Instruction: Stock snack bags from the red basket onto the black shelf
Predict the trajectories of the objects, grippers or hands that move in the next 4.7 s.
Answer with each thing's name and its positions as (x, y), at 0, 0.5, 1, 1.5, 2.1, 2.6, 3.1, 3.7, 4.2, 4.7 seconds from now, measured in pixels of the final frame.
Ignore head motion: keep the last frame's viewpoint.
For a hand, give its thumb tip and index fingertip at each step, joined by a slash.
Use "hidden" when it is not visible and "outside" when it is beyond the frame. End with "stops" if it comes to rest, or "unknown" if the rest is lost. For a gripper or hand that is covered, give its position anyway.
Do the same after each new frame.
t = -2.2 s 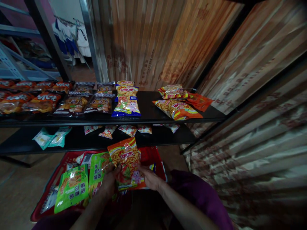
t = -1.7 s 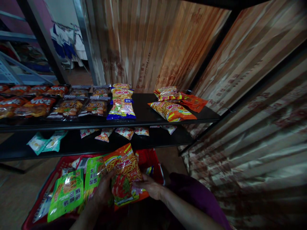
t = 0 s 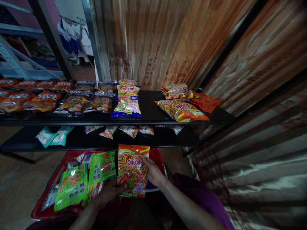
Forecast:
orange Mimi snack bag: (133, 171) (136, 172) (133, 162) (134, 162) (125, 167) (122, 167) (125, 160) (119, 162) (113, 166) (115, 163)
left hand: (127, 183)/(130, 175) (131, 183)/(133, 177) (129, 180)/(127, 175) (121, 173)/(121, 163) (113, 161)/(114, 162) (110, 159)/(110, 159) (107, 163)/(106, 161) (131, 183)/(128, 168) (117, 175)/(119, 172) (117, 172)/(119, 169)
right hand: (143, 157)/(140, 159) (148, 154)/(144, 156) (145, 180)/(139, 172) (146, 181)/(139, 173) (136, 188)/(131, 176) (133, 188)/(128, 178) (135, 180)/(132, 171) (130, 193)/(126, 173) (137, 168)/(137, 159) (139, 167)/(137, 166)

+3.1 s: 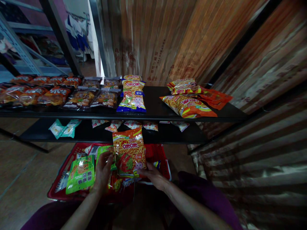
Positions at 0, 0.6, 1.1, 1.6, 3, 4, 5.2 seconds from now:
orange Mimi snack bag: (130, 153) (124, 155) (118, 158) (120, 156) (122, 156) (133, 162) (141, 153)
left hand: (113, 155)/(112, 153) (135, 174)/(132, 160) (122, 166)/(124, 164) (121, 163)/(123, 161) (122, 157)/(127, 156) (128, 160)/(133, 161) (130, 169)/(129, 161)
right hand: (139, 172)/(136, 164) (134, 183)/(130, 165) (141, 161)/(141, 153) (142, 160)/(141, 160) (140, 171)/(137, 158) (148, 158)/(146, 155) (151, 150)/(150, 150)

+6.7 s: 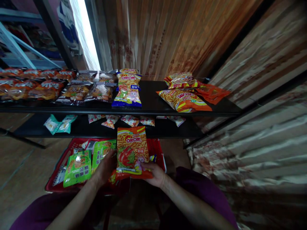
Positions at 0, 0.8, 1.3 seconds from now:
left hand: (118, 155)/(123, 151) (125, 162)/(125, 153) (122, 159)/(124, 157)

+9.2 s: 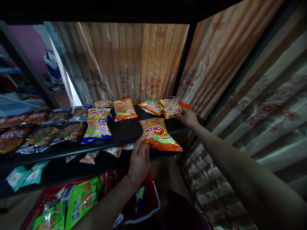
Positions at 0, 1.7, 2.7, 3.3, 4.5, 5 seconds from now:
orange Mimi snack bag: (158, 134) (144, 147) (118, 193) (104, 205) (107, 218) (91, 208)
left hand: (146, 147)/(151, 146) (119, 168)/(116, 160) (92, 170)/(98, 166) (86, 188)/(87, 185) outside/(99, 214) outside/(92, 213)
right hand: (178, 116)/(178, 115) (148, 152)/(151, 144) (138, 188)/(135, 184) (134, 207)/(125, 199) (122, 177)/(122, 178) (106, 223)/(109, 208)

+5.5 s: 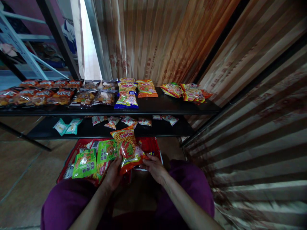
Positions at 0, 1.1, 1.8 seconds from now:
orange Mimi snack bag: (129, 149) (128, 148) (139, 152)
left hand: (125, 157)/(126, 152) (128, 162)/(125, 153) (131, 162)/(125, 151)
right hand: (142, 159)/(143, 157) (140, 156)/(142, 145) (142, 158)/(143, 149)

